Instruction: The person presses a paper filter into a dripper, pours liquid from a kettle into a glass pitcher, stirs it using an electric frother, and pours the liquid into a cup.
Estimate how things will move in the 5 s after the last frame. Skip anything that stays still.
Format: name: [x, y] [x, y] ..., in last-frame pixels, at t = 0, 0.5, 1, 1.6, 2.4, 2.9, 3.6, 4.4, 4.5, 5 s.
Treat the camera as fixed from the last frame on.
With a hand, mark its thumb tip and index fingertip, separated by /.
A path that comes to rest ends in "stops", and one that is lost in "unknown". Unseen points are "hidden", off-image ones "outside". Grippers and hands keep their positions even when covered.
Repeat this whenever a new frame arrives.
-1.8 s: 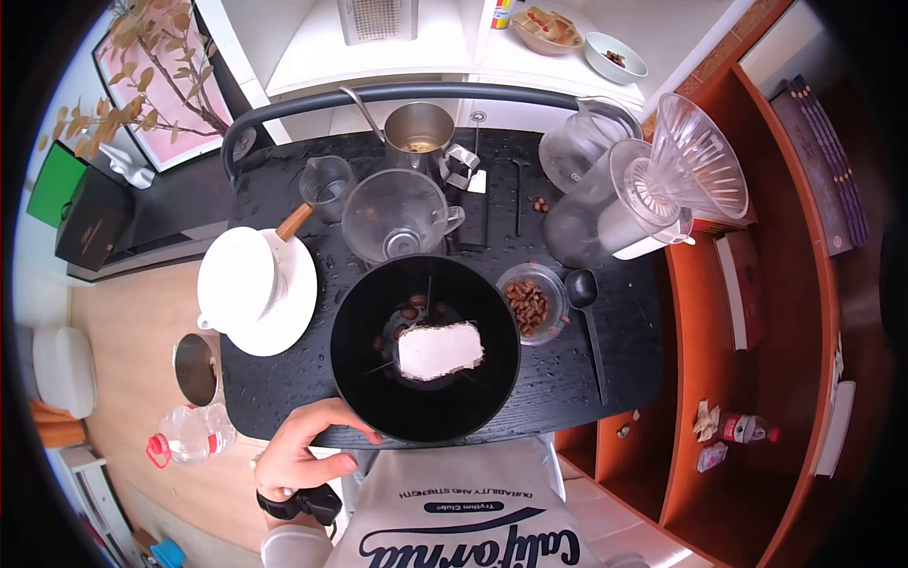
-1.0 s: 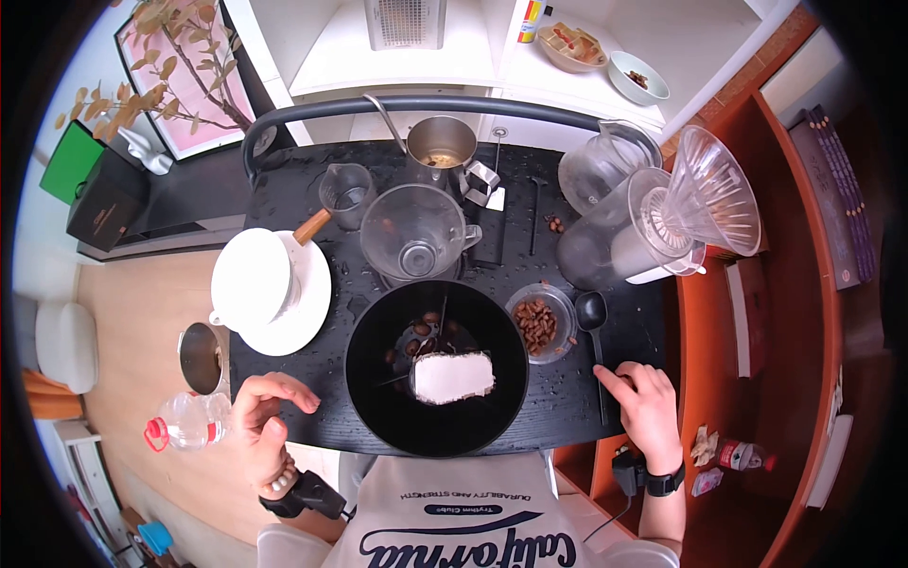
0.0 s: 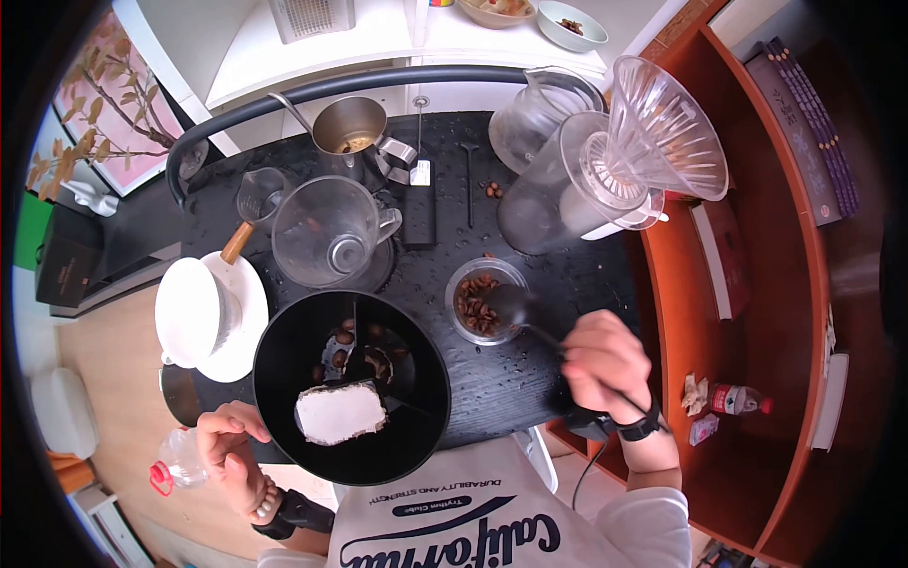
black long-handled scoop: [556, 345] [569, 362] [562, 339] [552, 335] [561, 289] [539, 343] [576, 293] [531, 404] [628, 348] [573, 325]
left hand: [233, 463]/[236, 422] [233, 458]/[235, 418] [231, 459]/[234, 419] [230, 460]/[233, 418] [233, 455]/[238, 415] [231, 457]/[235, 416] [226, 458]/[232, 420] [225, 468]/[234, 428] [229, 467]/[237, 425] [343, 452]/[284, 331]
right hand: [556, 368]/[565, 358] [560, 375]/[572, 361] [554, 350]/[566, 344] [537, 354]/[547, 345] [560, 282]/[560, 284] [525, 340]/[533, 339] [598, 279]/[598, 281] [564, 473]/[614, 432] [685, 406]/[698, 367] [590, 341]/[577, 356]

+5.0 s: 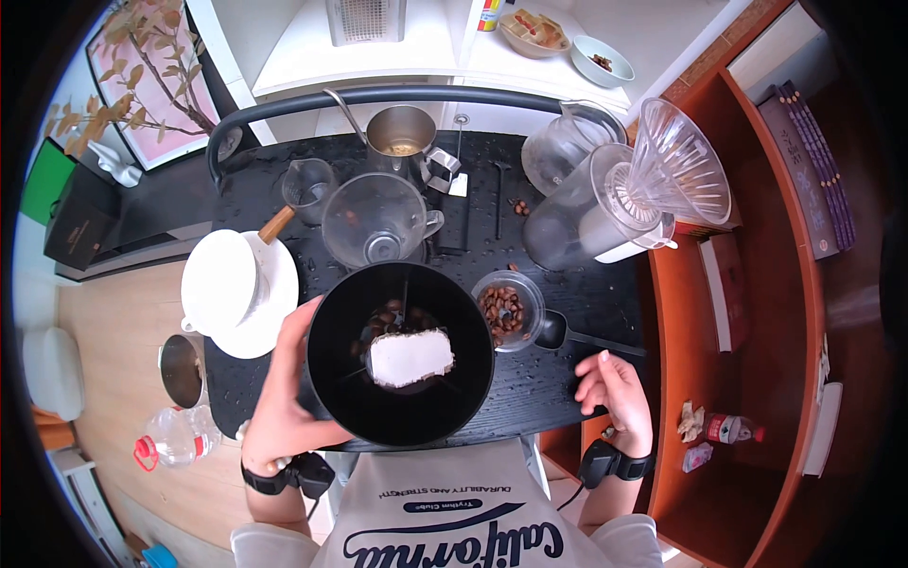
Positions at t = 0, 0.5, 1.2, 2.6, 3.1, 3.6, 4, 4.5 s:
black coffee grinder top with crank: [400, 354] [374, 362] [380, 353] [402, 380] [411, 381] [415, 376] [427, 363] [428, 360]
left hand: [365, 431]/[323, 308] [415, 392]/[406, 321] [437, 385]/[405, 309] [422, 418]/[435, 321] [437, 415]/[435, 314] [438, 411]/[442, 310] [454, 396]/[452, 302] [441, 391]/[433, 316]
right hand: [599, 354]/[585, 368] [396, 396]/[389, 351] [379, 332]/[421, 337] [393, 401]/[421, 391] [401, 384]/[439, 371] [396, 420]/[459, 390] [419, 380]/[480, 361] [407, 369]/[469, 354]

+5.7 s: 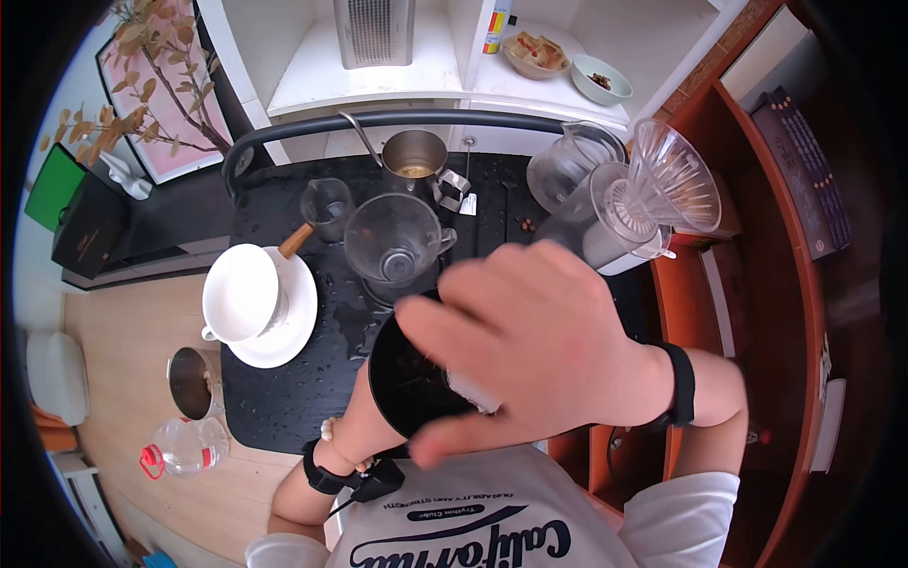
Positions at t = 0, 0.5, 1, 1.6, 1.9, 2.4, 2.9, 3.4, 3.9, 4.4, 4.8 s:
black coffee grinder top with crank: [440, 376] [453, 355] [557, 363] [663, 349] [661, 357] [664, 353] [661, 351] [653, 352] [587, 366] [464, 377] [473, 375]
glass grinder jar: hidden hidden [421, 383] [316, 308] [317, 184] [362, 178] [360, 177] [345, 347] [427, 369] hidden hidden
left hand: [460, 407]/[444, 331] [446, 407]/[426, 328] [450, 422]/[439, 333] [344, 366]/[294, 250] [330, 245]/[384, 198] [377, 231]/[430, 223] [379, 228]/[430, 219] [364, 404]/[337, 299] [438, 415]/[421, 327] [449, 402]/[429, 310] [451, 406]/[430, 312]
right hand: [427, 391]/[476, 342] [459, 459]/[486, 272] [610, 318]/[553, 236] [744, 404]/[710, 277] [731, 345]/[687, 281] [731, 351]/[705, 288] [731, 342]/[693, 281] [711, 330]/[673, 280] [645, 296]/[566, 282] [487, 383]/[463, 289] [474, 344]/[450, 311]

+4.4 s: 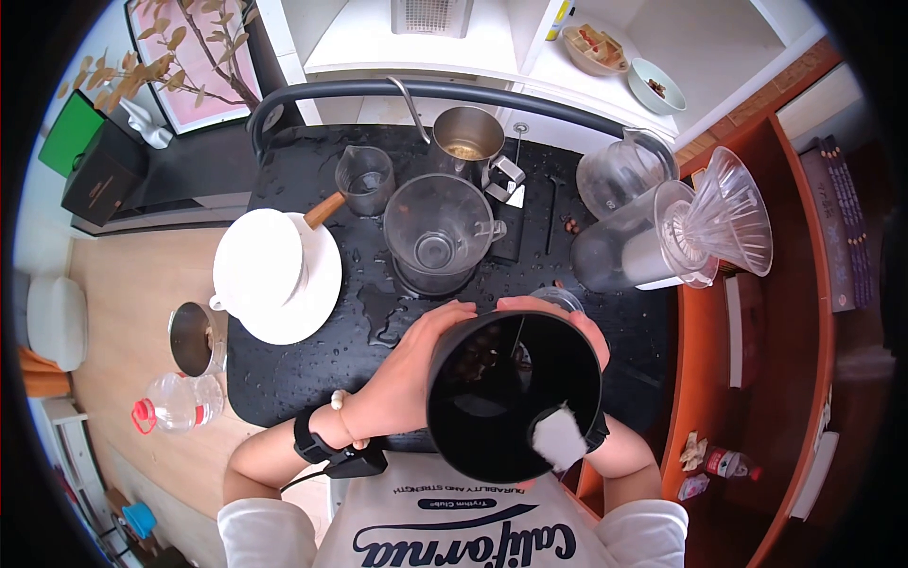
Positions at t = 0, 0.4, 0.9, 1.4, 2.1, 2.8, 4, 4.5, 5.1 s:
black coffee grinder top with crank: [514, 398] [508, 384] [506, 384] [446, 390] [380, 410] hidden [462, 421] stops
steel gooseneck kettle: [467, 143] [467, 143] [467, 143] [467, 143] [467, 143] [481, 137] [488, 150] [487, 143] [491, 131]
left hand: [475, 406]/[470, 308] [477, 411]/[470, 310] [475, 406]/[476, 317] [429, 402]/[443, 329] [365, 397]/[395, 322] unknown
right hand: [539, 408]/[523, 299] [517, 353]/[492, 312] [461, 399]/[507, 328] [541, 389]/[554, 336] [524, 185]/[530, 151] [521, 163]/[508, 177] [522, 223]/[537, 216] [524, 213]/[542, 204] [533, 204]/[553, 190]

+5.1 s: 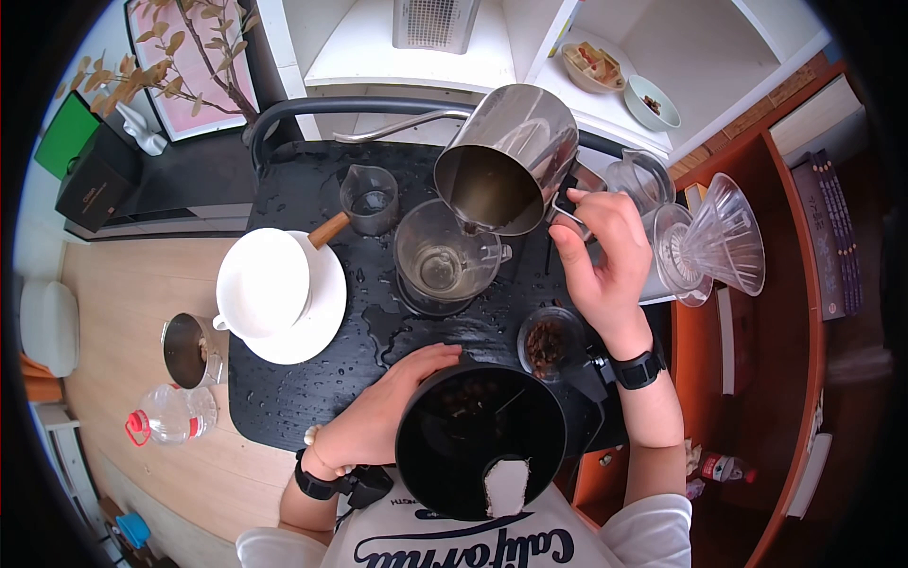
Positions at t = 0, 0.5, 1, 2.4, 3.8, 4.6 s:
steel gooseneck kettle: [505, 160] [503, 164] [471, 154] [462, 168] stops
black electric frother: [517, 246] [517, 246] [517, 246] [517, 246] [559, 308] [524, 246]
left hand: [440, 415]/[463, 366] [453, 449]/[454, 361] [449, 439]/[456, 360] [444, 427]/[454, 353] [451, 453]/[460, 366] [450, 455]/[455, 362]
right hand: [543, 232]/[563, 220] [550, 220]/[568, 213] [522, 173]/[511, 190] [599, 332]/[595, 314] [555, 333]/[589, 277] [520, 238]/[539, 198]

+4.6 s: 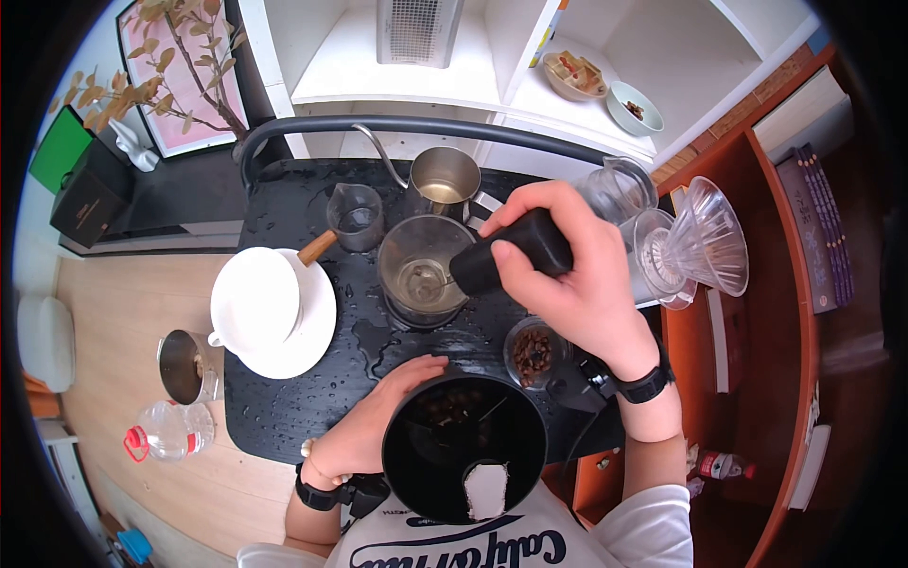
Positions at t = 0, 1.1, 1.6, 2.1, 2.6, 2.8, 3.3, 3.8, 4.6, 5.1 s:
black electric frother: [497, 260] [485, 263] [486, 257] [513, 246] [550, 239] [524, 241] [509, 257] [509, 257] [509, 257] hidden
clear glass pitcher with handle: [426, 266] [426, 266] [426, 266] [426, 266] [426, 266] [426, 266] [426, 266] [428, 265] [433, 225] [255, 270]
left hand: [440, 462]/[442, 372] [441, 454]/[444, 371] [439, 442]/[440, 367] [439, 433]/[439, 366] [439, 440]/[444, 372] [438, 462]/[444, 373] unknown
right hand: [495, 251]/[511, 212] [483, 251]/[499, 212] [486, 246]/[500, 210] [535, 230]/[552, 193] [555, 284]/[548, 258] [526, 292]/[507, 260] [517, 287]/[502, 255] [482, 263]/[470, 263] [503, 221]/[472, 231] [260, 234]/[289, 218]

